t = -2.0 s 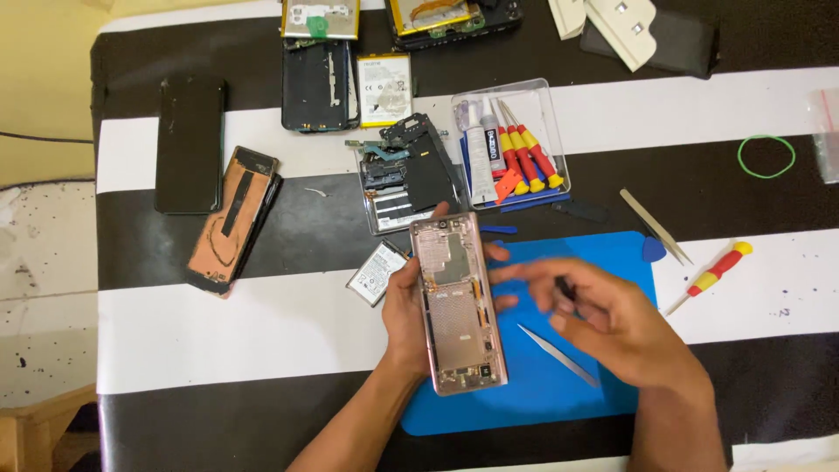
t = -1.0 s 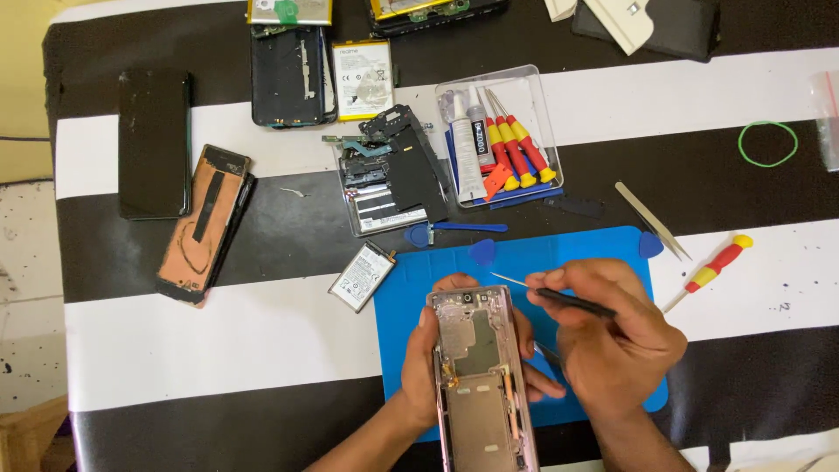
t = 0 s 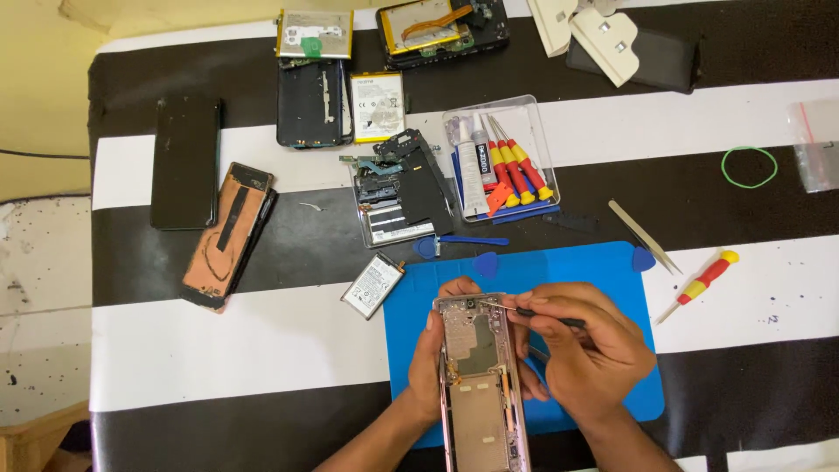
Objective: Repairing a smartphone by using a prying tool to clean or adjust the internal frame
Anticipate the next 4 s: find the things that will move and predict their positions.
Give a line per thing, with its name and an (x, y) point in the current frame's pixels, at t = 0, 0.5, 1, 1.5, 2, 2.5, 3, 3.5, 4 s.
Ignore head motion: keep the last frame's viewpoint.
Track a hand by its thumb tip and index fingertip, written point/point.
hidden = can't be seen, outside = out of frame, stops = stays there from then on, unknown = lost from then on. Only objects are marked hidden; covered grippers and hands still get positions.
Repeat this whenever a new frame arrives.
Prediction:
rose-gold phone frame: (481, 391) (481, 389) (480, 389) (480, 391) (484, 390) (483, 392) (486, 394) (497, 399) (493, 381)
left hand: (436, 312)/(482, 302) (436, 303)/(473, 295) (438, 301)/(479, 293) (436, 309)/(484, 296) (439, 308)/(482, 298) (439, 308)/(487, 297) (445, 310)/(492, 307) (465, 330)/(504, 314) (458, 299)/(510, 298)
right hand: (541, 307)/(538, 309) (524, 304)/(521, 306) (529, 309)/(526, 309) (542, 316)/(534, 308) (535, 315)/(530, 310) (548, 317)/(543, 312) (542, 317)/(533, 310) (515, 321)/(515, 314) (550, 300)/(551, 300)

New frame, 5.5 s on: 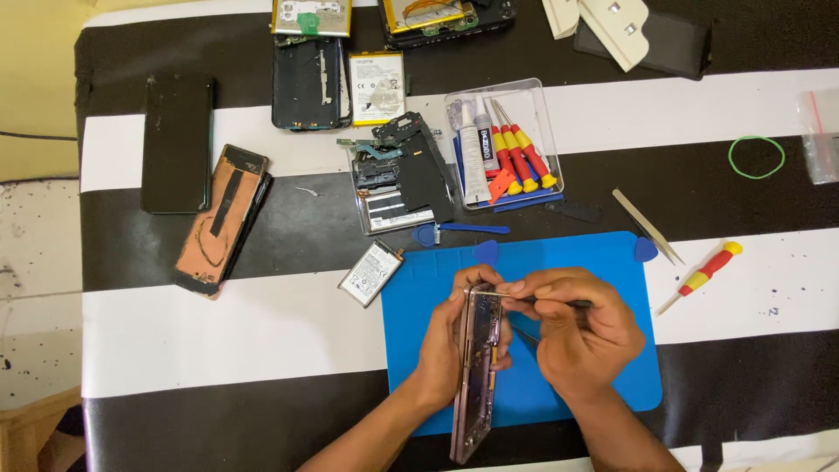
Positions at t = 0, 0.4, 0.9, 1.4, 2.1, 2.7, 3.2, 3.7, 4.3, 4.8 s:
rose-gold phone frame: (477, 374) (473, 376) (469, 378) (469, 377) (465, 373) (453, 366) (461, 367) stops
black-handled metal prying tool: (532, 299) (533, 299) (537, 298) (535, 301) (523, 309) (533, 304) (524, 293) (523, 297) (532, 280) (526, 287)
left hand: (464, 285)/(499, 285) (464, 284)/(501, 291) (467, 282)/(501, 288) (468, 283)/(500, 292) (461, 277)/(490, 289) (444, 270)/(477, 274) (463, 274)/(493, 279) (464, 273)/(493, 283) stops
right hand: (542, 295)/(543, 293) (543, 300)/(542, 290) (551, 297)/(551, 291) (546, 301)/(545, 292) (528, 313)/(519, 303) (547, 308)/(543, 298) (534, 290)/(530, 291) (531, 290)/(521, 292) (554, 273)/(546, 274) (539, 279)/(534, 283)

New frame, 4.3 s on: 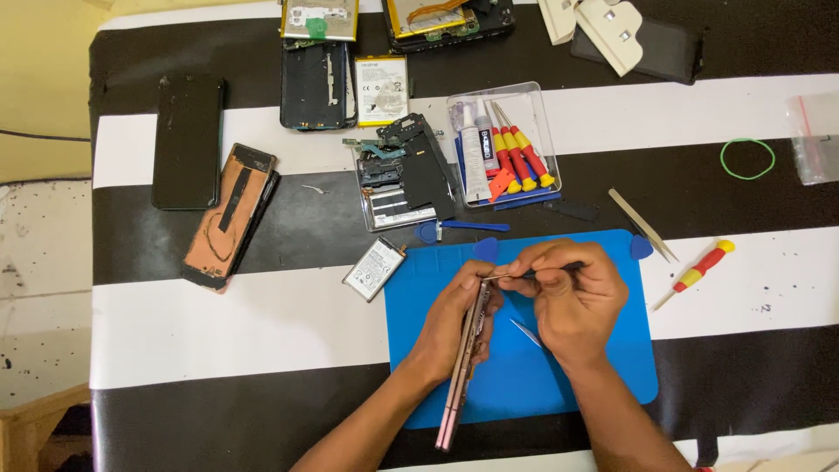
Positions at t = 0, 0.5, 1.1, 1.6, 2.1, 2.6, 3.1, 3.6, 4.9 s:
black-handled metal prying tool: (531, 273) (526, 279) (529, 275) (527, 277) (526, 278) (527, 277) (522, 284) (518, 291) (527, 282)
right hand: (553, 265)/(545, 267) (538, 271)/(533, 275) (549, 266)/(541, 270) (543, 268)/(536, 272) (542, 270)/(534, 274) (543, 269)/(537, 274) (543, 275)/(536, 279) (524, 285)/(519, 288) (545, 280)/(536, 281)

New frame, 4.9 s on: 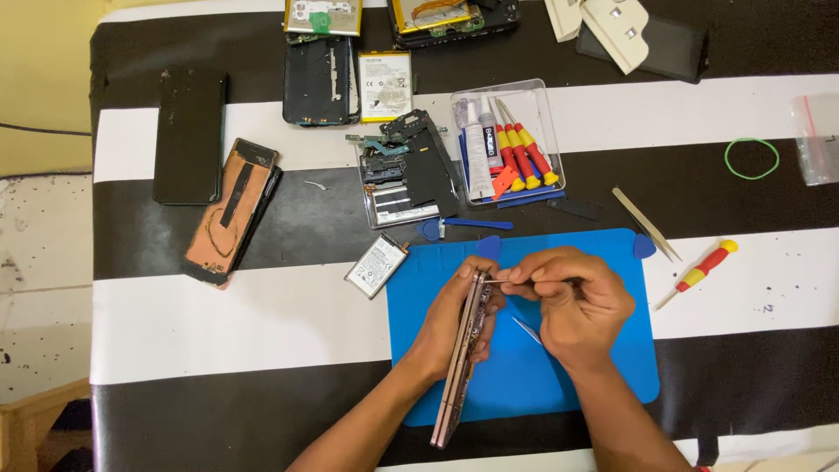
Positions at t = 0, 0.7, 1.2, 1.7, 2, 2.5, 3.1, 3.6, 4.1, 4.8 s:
rose-gold phone frame: (461, 359) (462, 360) (465, 361) (468, 362) (476, 363) (478, 367) (478, 368) (456, 358) stops
black-handled metal prying tool: (531, 281) (530, 283) (530, 292) (531, 297) (530, 299) (536, 294) (544, 287) (527, 291) (529, 284) (526, 282)
left hand: (471, 263)/(499, 276) (471, 264)/(500, 275) (473, 269)/(502, 286) (476, 264)/(503, 287) (478, 269)/(505, 288) (477, 274)/(499, 290) (484, 279)/(502, 292) (452, 264)/(507, 282) (455, 269)/(501, 279) (461, 270)/(497, 278)
right hand: (549, 279)/(540, 280) (536, 278)/(529, 280) (528, 284)/(524, 291) (526, 285)/(521, 297) (521, 286)/(520, 293) (542, 282)/(534, 297) (555, 274)/(543, 293) (532, 291)/(534, 291) (534, 284)/(533, 286) (535, 282)/(534, 282)

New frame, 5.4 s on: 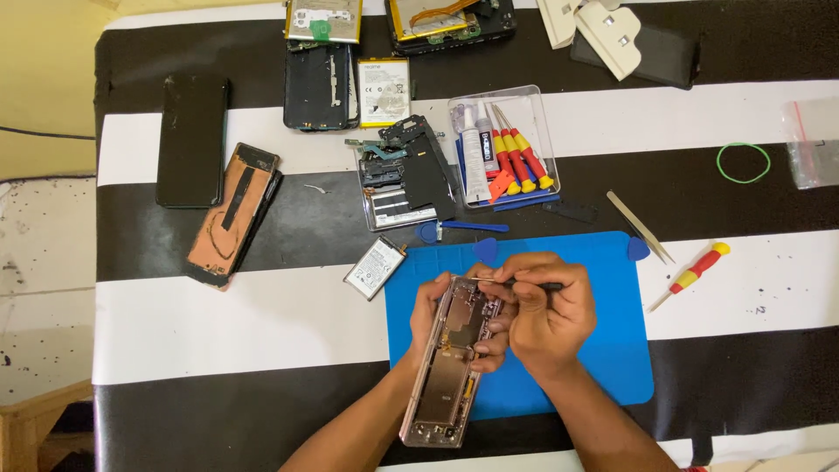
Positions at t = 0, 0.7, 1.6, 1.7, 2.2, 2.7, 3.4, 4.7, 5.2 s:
black-handled metal prying tool: (522, 283) (510, 297) (515, 294) (519, 288) (522, 287) (518, 294) (511, 302) (505, 305) (509, 298)
right hand: (524, 278)/(525, 283) (518, 302)/(515, 298) (530, 288)/(533, 290) (540, 282)/(542, 283) (539, 279)/(544, 278) (530, 291)/(536, 291) (524, 290)/(519, 298) (511, 294)/(503, 305) (515, 289)/(510, 297)

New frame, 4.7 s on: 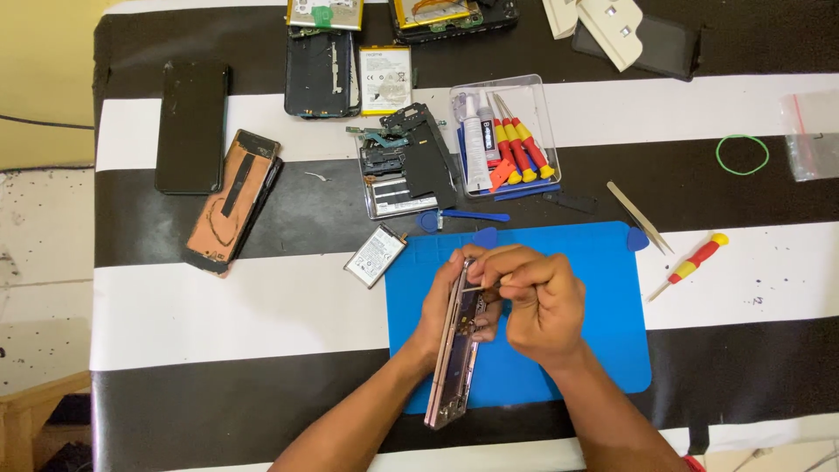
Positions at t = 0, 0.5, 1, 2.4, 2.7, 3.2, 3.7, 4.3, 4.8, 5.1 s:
black-handled metal prying tool: (507, 287) (511, 280) (513, 279) (512, 284) (508, 286) (509, 282) (507, 293) (507, 282) (498, 293) (484, 301)
left hand: (456, 246)/(486, 269) (460, 249)/(490, 268) (452, 251)/(494, 269) (463, 247)/(493, 272) (460, 245)/(491, 270) (459, 244)/(490, 269) (461, 245)/(492, 269) (451, 245)/(488, 269) (455, 250)/(487, 267) (435, 240)/(464, 259)
right hand: (513, 276)/(505, 287) (518, 271)/(513, 280) (519, 272)/(521, 278) (516, 274)/(513, 281) (514, 278)/(514, 285) (511, 272)/(511, 282) (509, 283)/(507, 292) (518, 281)/(518, 283) (496, 286)/(497, 290) (482, 297)/(483, 305)

